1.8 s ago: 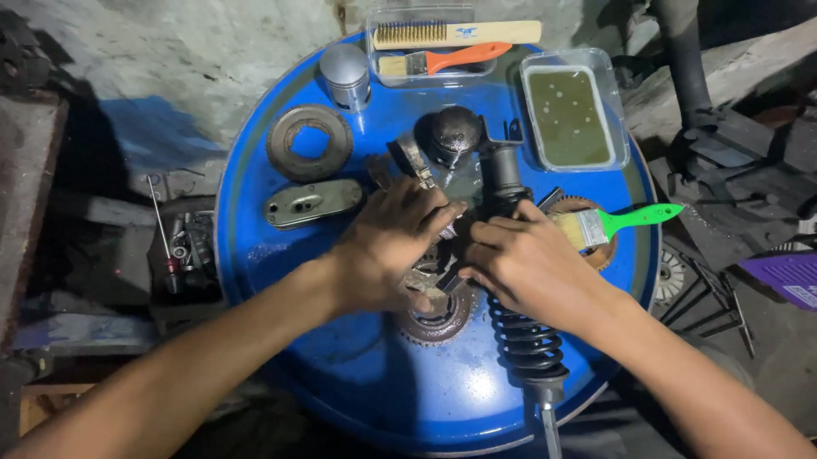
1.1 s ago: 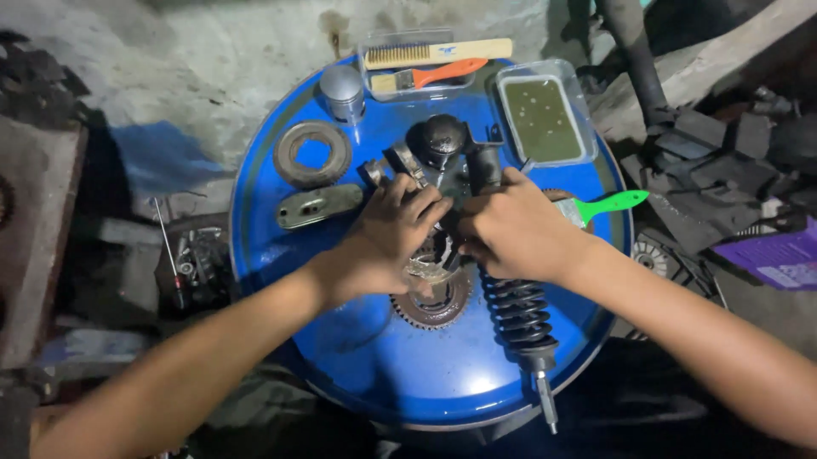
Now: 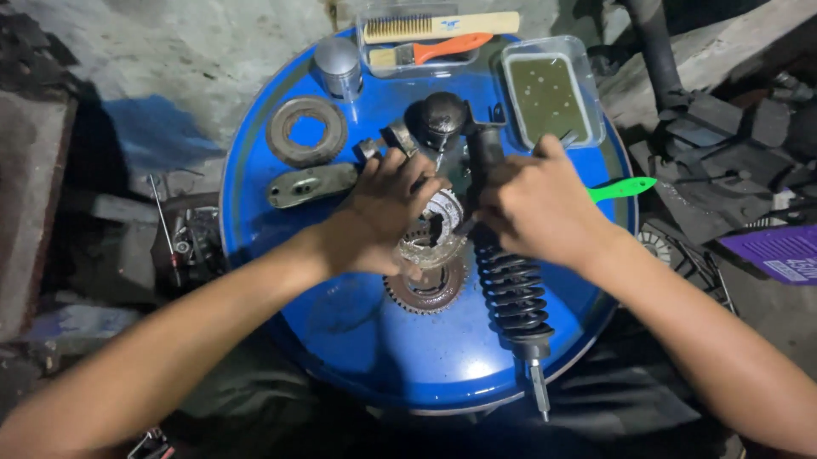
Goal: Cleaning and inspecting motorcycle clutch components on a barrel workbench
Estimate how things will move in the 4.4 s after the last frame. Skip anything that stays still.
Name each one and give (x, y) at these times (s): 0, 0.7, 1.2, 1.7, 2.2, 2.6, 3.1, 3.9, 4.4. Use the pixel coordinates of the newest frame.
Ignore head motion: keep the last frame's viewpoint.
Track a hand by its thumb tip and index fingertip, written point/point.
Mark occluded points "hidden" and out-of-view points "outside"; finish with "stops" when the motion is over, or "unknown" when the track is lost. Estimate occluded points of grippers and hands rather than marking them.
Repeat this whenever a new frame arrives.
black-handled scrub brush: (513, 185) (497, 204) (504, 204) (489, 220) (504, 203) (511, 205) (480, 228) (593, 134) (576, 132)
left hand: (413, 281)/(436, 188) (414, 280)/(441, 193) (433, 291)/(439, 191) (391, 289)/(435, 191) (397, 285)/(436, 191) (395, 283)/(434, 189) (400, 289)/(436, 192) (413, 286)/(440, 180) (410, 286)/(443, 180)
right hand: (486, 222)/(498, 216) (478, 239)/(482, 231) (488, 247)/(492, 237) (485, 252)/(482, 247) (486, 246)/(490, 240) (500, 248)/(503, 240) (453, 257)/(459, 253) (595, 140)/(596, 134) (565, 132)/(563, 128)

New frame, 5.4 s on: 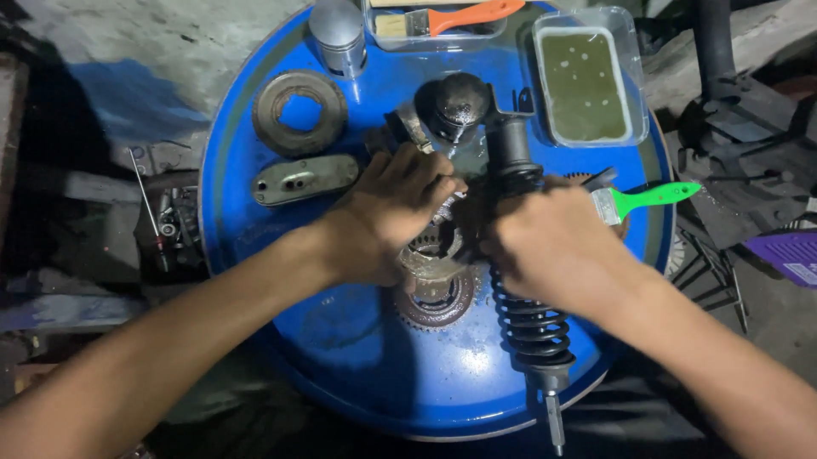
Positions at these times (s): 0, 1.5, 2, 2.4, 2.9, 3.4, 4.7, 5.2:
black-handled scrub brush: (536, 214) (521, 269) (511, 269) (506, 247) (495, 258) (516, 256) (514, 206) (524, 193)
left hand: (437, 296)/(453, 184) (378, 282)/(444, 198) (389, 263)/(464, 187) (419, 277)/(463, 190) (405, 275)/(464, 184) (405, 278)/(466, 185) (401, 279)/(464, 183) (400, 290)/(455, 197)
right hand: (524, 254)/(531, 262) (489, 296)/(488, 286) (478, 283)/(486, 283) (474, 269)/(495, 277) (447, 259)/(462, 265) (477, 267)/(487, 270) (497, 249)/(498, 248) (513, 260)/(516, 239)

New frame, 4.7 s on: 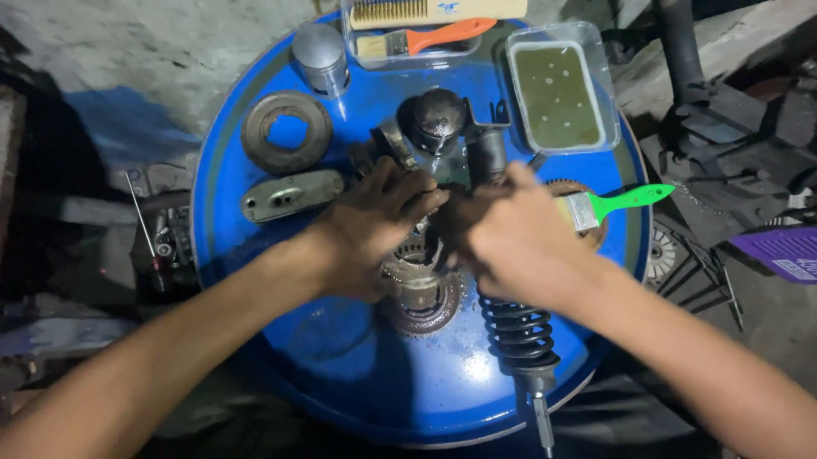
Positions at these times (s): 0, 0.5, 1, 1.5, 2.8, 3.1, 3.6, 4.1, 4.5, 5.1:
black-handled scrub brush: (489, 213) (499, 200) (494, 205) (503, 206) (508, 222) (507, 223) (505, 213) (475, 238) (495, 216) (470, 243)
left hand: (386, 288)/(441, 193) (384, 299)/(433, 206) (391, 304)/(436, 203) (403, 289)/(442, 193) (401, 299)/(457, 207) (407, 295)/(449, 196) (403, 279)/(426, 200) (415, 295)/(433, 188) (411, 304)/(443, 193) (406, 280)/(444, 195)
right hand: (476, 254)/(476, 254) (492, 265)/(494, 245) (471, 256)/(477, 253) (472, 247)/(487, 246) (466, 249)/(484, 251) (469, 251)/(481, 252) (492, 255)/(488, 245) (439, 269)/(456, 272) (488, 252)/(486, 260) (431, 269)/(449, 278)

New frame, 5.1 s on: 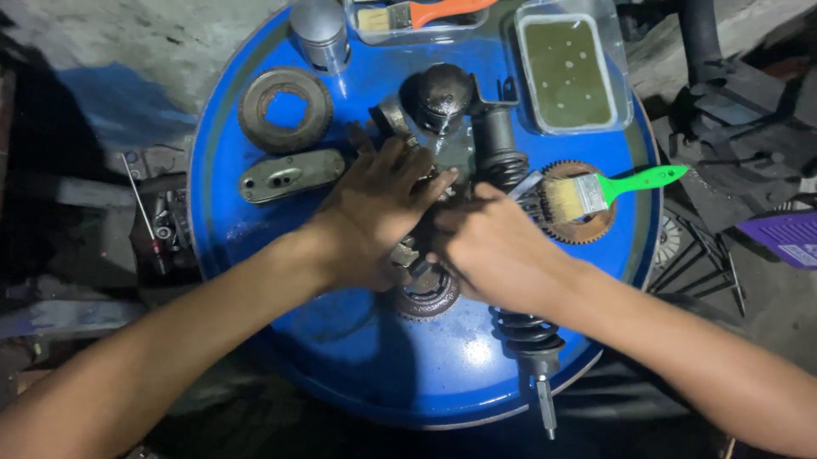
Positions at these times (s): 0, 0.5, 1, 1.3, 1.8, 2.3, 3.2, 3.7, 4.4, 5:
black-handled scrub brush: (476, 223) (515, 175) (487, 197) (497, 192) (491, 193) (510, 178) (501, 187) (532, 166) (517, 180) (479, 201)
left hand: (411, 262)/(449, 173) (401, 282)/(450, 171) (410, 278)/(449, 170) (408, 277)/(447, 173) (406, 282)/(446, 174) (403, 281)/(444, 175) (406, 285)/(445, 175) (404, 283)/(445, 175) (410, 295)/(446, 176) (404, 282)/(444, 171)
right hand: (436, 250)/(455, 260) (502, 219)/(504, 232) (486, 245)/(473, 261) (487, 237)/(483, 242) (485, 237)/(473, 250) (493, 212)/(493, 228) (495, 219)/(479, 236) (508, 206)/(511, 212) (470, 217)/(502, 206) (459, 237)/(453, 252)

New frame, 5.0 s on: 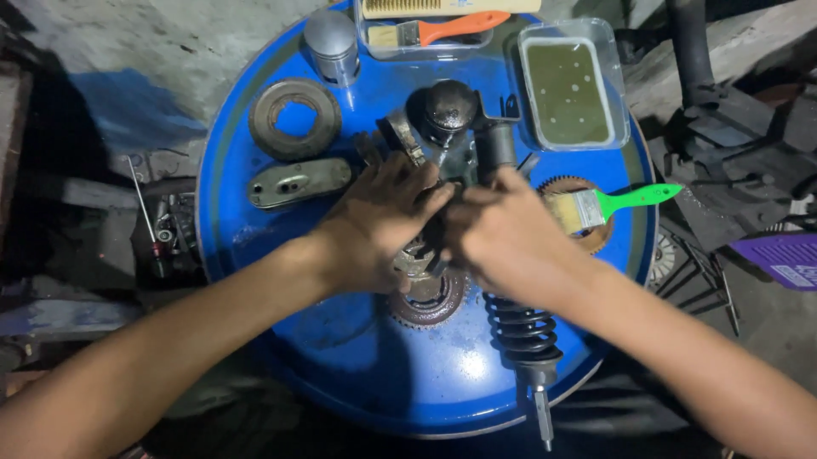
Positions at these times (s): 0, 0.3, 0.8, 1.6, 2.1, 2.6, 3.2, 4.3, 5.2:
black-handled scrub brush: (483, 214) (480, 221) (511, 205) (511, 193) (476, 228) (504, 189) (489, 210) (508, 194) (482, 225)
right hand: (463, 249)/(457, 262) (442, 257)/(468, 261) (499, 235)/(491, 248) (485, 228)/(500, 237) (439, 265)/(461, 262) (454, 220)/(483, 225) (452, 238)/(470, 245) (469, 229)/(478, 222) (471, 273)/(469, 266)

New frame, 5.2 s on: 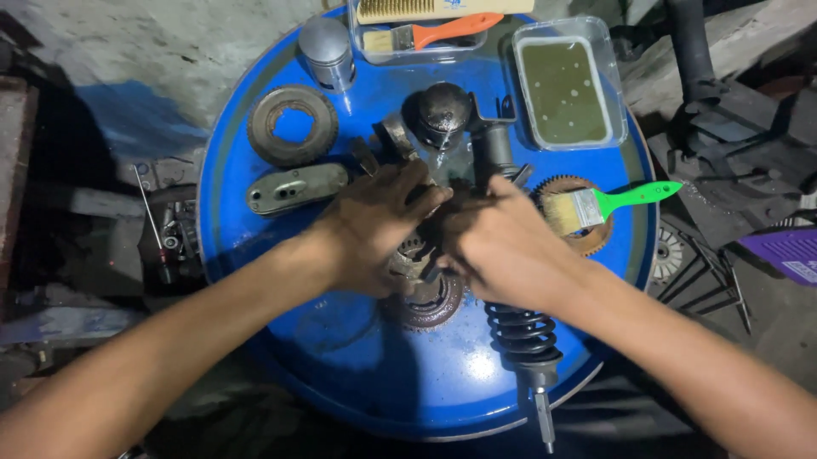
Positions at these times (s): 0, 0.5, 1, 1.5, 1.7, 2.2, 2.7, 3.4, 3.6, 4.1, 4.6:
black-handled scrub brush: (477, 223) (516, 184) (494, 226) (471, 251) (506, 237) (489, 238) (484, 235) (474, 234) (505, 204) (486, 223) (519, 194)
left hand: (401, 290)/(448, 196) (398, 290)/(440, 197) (383, 275)/(436, 198) (396, 292)/(442, 195) (387, 285)/(442, 196) (388, 285)/(443, 197) (387, 287)/(442, 193) (385, 288)/(441, 194) (381, 292)/(437, 195) (379, 284)/(437, 197) (380, 292)/(436, 198)
right hand: (467, 271)/(465, 264) (491, 228)/(499, 229) (488, 273)/(487, 270) (439, 269)/(447, 269) (491, 270)/(491, 267) (471, 278)/(468, 267) (462, 276)/(464, 268) (456, 274)/(458, 266) (480, 250)/(484, 237) (465, 263)/(468, 253) (491, 232)/(504, 229)

